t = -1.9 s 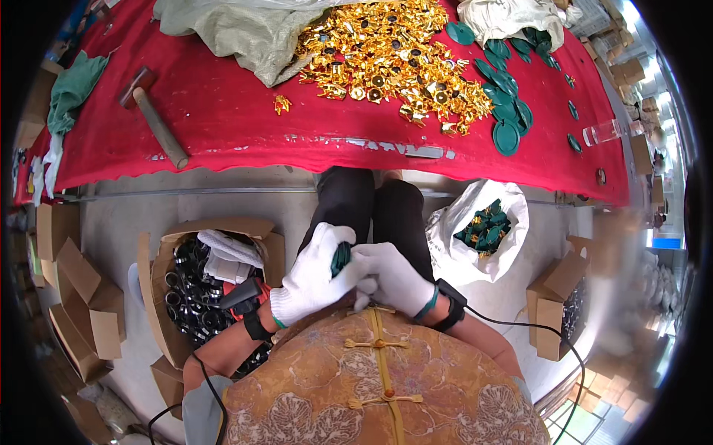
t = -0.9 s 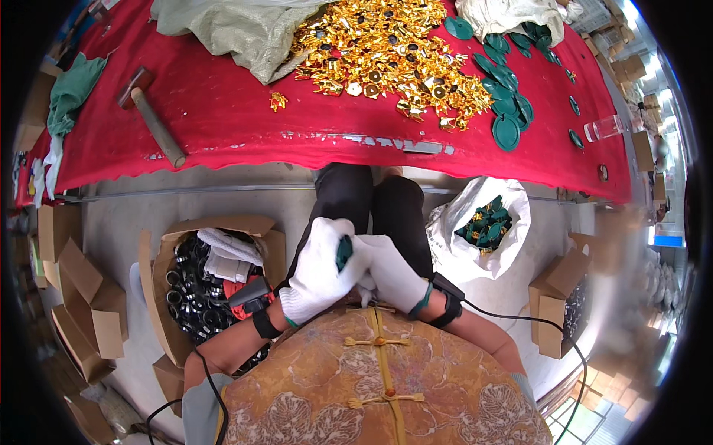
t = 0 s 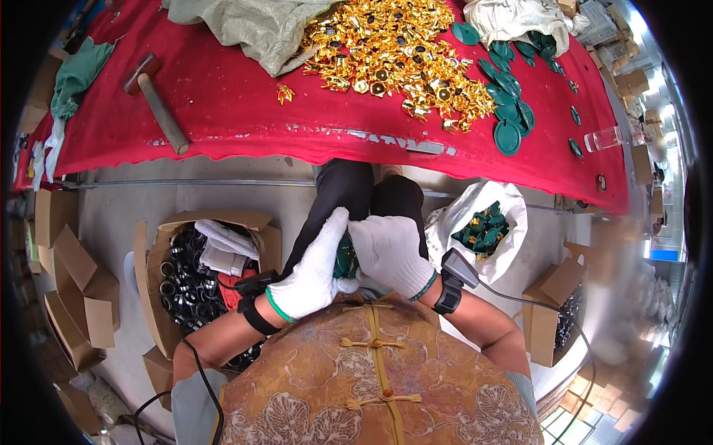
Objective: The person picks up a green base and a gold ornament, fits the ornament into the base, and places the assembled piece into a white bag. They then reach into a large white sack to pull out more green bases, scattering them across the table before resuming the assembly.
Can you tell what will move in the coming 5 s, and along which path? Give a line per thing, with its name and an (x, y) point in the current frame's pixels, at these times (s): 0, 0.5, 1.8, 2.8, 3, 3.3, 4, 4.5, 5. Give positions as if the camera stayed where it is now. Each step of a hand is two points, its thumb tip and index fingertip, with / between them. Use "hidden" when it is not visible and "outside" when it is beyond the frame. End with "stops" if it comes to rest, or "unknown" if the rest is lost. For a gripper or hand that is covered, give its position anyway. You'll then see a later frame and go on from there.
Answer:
handful of green plastic bases: (344, 258) (352, 256) (337, 247) (347, 239) (344, 237) (345, 242) (358, 231) stops
green base with gold ornament: (353, 258) hidden (347, 243) (463, 235) hidden hidden hidden hidden hidden
round green plastic base: (507, 137) (507, 137) (507, 137) (507, 137) (507, 137) (500, 138) (366, 226) hidden hidden
left hand: (340, 213)/(359, 231) (367, 276)/(364, 247) (356, 249)/(353, 229) (342, 203)/(358, 218) (332, 198)/(355, 218) (335, 202)/(355, 223) (350, 198)/(374, 207) (353, 221)/(365, 206) (357, 219)/(367, 209)
right hand: (345, 243)/(352, 229) (352, 220)/(335, 235) (337, 252)/(339, 247) (469, 231)/(481, 229) (512, 202)/(530, 194) (501, 140)/(518, 137) (361, 257)/(366, 244) (449, 139)/(459, 119) (456, 145)/(466, 118)

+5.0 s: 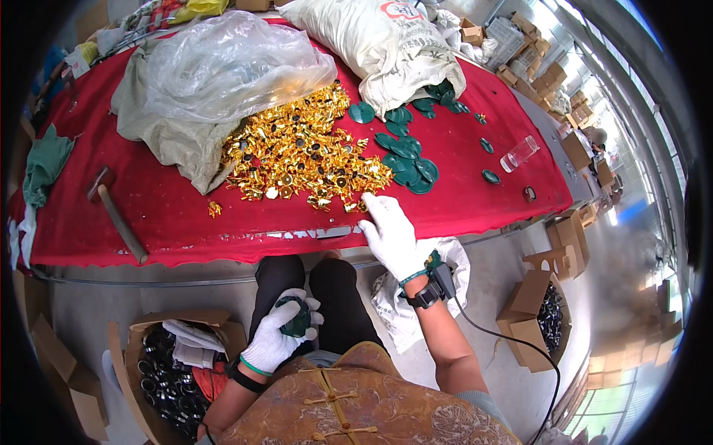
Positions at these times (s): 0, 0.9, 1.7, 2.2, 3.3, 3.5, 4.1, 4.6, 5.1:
handful of green plastic bases: (294, 317) (299, 320) (303, 306) (301, 306) (296, 303) (293, 304) (313, 321) (301, 330) (298, 329)
small gold ornament: (359, 205) (316, 311) (328, 312) (323, 318) hidden hidden hidden (310, 323) hidden
left hand: (292, 304)/(300, 294) (292, 296)/(305, 293) (312, 293)/(316, 299) (314, 294)/(316, 299) (309, 303)/(306, 287) (309, 305)/(305, 290) (328, 321)/(316, 303) (306, 301)/(308, 302) (299, 299)/(309, 309)
right hand: (365, 222)/(368, 197) (321, 320)/(316, 299) (330, 320)/(323, 301) (326, 324)/(319, 304) (309, 304)/(303, 310) (312, 312)/(309, 315) (323, 322)/(322, 332) (308, 332)/(311, 316) (300, 333)/(306, 315)

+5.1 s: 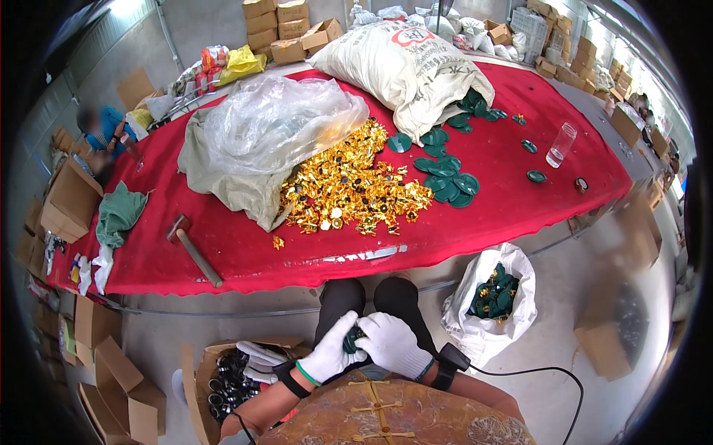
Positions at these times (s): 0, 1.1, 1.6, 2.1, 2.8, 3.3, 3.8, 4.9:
handful of green plastic bases: (352, 339) (351, 338) (349, 322) (350, 322) (343, 331) (346, 330) (340, 336) (322, 311)
small gold ornament: hidden hidden hidden hidden hidden (357, 326) (350, 335) (331, 305)
left hand: (353, 313)/(363, 322) (353, 309)/(368, 326) (366, 320)/(357, 312) (364, 328)/(359, 315) (340, 304)/(354, 315) (346, 314)/(350, 311) (337, 320)/(346, 318) (315, 293)/(324, 287)
right hand: (353, 343)/(360, 328) (359, 339)/(358, 331) (357, 312)/(355, 334) (356, 319)/(351, 336) (348, 331)/(352, 322) (373, 288)/(376, 277) (375, 201)/(391, 178) (410, 206)/(415, 212)

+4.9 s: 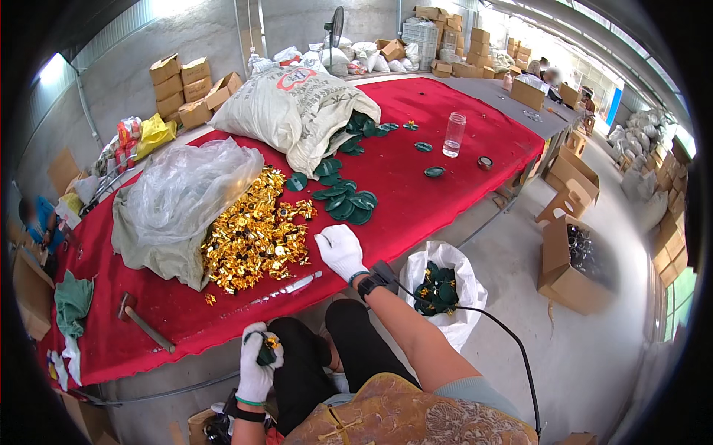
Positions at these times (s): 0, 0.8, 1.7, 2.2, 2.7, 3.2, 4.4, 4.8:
handful of green plastic bases: (265, 349) (220, 311) hidden hidden (220, 321) hidden (281, 171) (285, 161)
small gold ornament: (271, 342) (228, 301) hidden hidden hidden hidden hidden hidden
pile of green plastic bases: (344, 198) (335, 184) (311, 125) (311, 125) (311, 125) (341, 147) (347, 166) (347, 166)
left hand: (253, 334)/(260, 327) (231, 308)/(213, 295) (238, 314)/(223, 305) (238, 318)/(225, 311) (234, 313)/(207, 316) (225, 323)/(213, 317) (293, 167)/(284, 169) (295, 158)/(289, 161)
right hand: (317, 236)/(324, 240) (335, 194)/(335, 184) (304, 134)/(304, 131) (298, 129)/(297, 126) (318, 138)/(321, 139) (319, 169)/(319, 162) (343, 107)/(355, 98) (349, 105)/(355, 110)

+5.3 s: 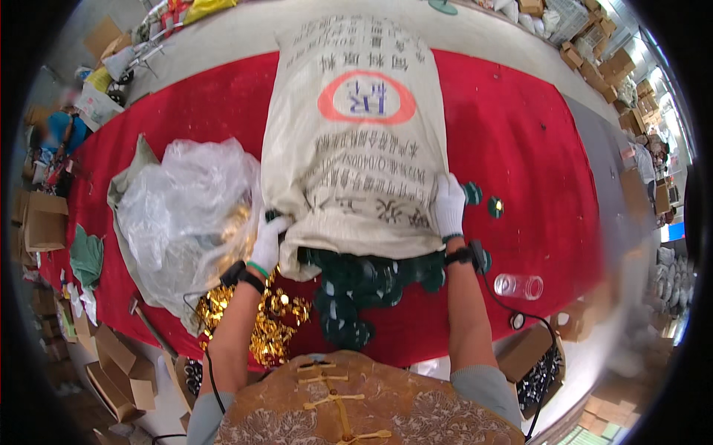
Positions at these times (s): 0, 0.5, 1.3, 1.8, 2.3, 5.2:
handful of green plastic bases: (273, 217) (255, 271) (219, 346) (222, 346) (225, 345) (160, 308)
clear plastic bag: (189, 211) (189, 211) (189, 211) (189, 211) (189, 211) (262, 265)
gray-green woven sack: (131, 211) (131, 211) (131, 211) (131, 211) (131, 211) (158, 191)
pile of gold ornaments: (256, 317) (256, 317) (256, 317) (240, 320) (234, 325) (146, 382)
pile of green plastic bases: (362, 289) (360, 299) (363, 301) (364, 319) stops
left hand: (286, 221)/(284, 210) (263, 269)/(260, 256) (229, 345)/(219, 336) (233, 351)/(226, 339) (235, 349)/(228, 338) (173, 314)/(160, 288)
right hand: (439, 183)/(438, 178) (370, 289)/(377, 267) (339, 282)/(346, 265) (258, 270)/(266, 242) (259, 290)/(264, 271) (177, 191)/(171, 183)

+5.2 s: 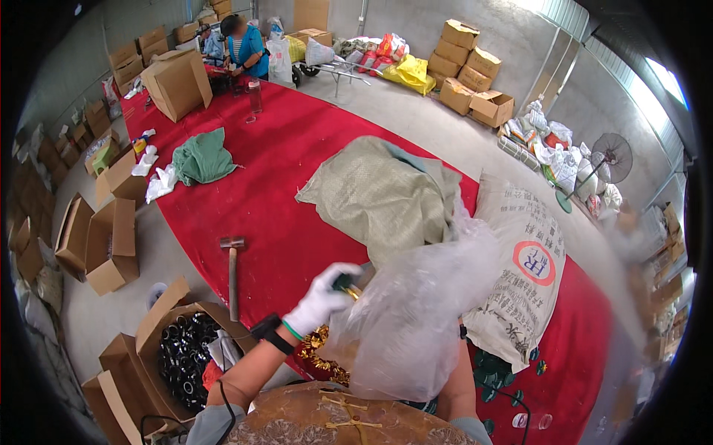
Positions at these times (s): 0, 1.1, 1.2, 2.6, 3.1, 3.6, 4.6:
handful of green plastic bases: (342, 283) (240, 313) (237, 320) (271, 246) (278, 318) (285, 298) (309, 280)
small gold ornament: (353, 293) (250, 310) (246, 317) (278, 239) (284, 314) (293, 293) hidden
clear plastic bag: (412, 311) (502, 310) (500, 304) (307, 201) (296, 197) (301, 206) (301, 206)
gray-green woven sack: (384, 200) (452, 210) (449, 205) (375, 162) stops
pile of gold ornaments: (321, 354) (321, 354) (321, 354) (321, 354) (321, 354) (349, 313) (367, 320)
left hand: (354, 297)/(363, 270) (244, 312)/(248, 290) (238, 320)/(241, 300) (270, 238)/(277, 228) (277, 311)/(285, 303) (286, 290)/(291, 284) (316, 284)/(319, 278)
right hand: (393, 214)/(390, 204) (349, 184)/(349, 179) (346, 183)/(347, 178) (343, 260)/(337, 237) (324, 205)/(326, 197) (344, 282)/(353, 275) (385, 289)/(398, 275)

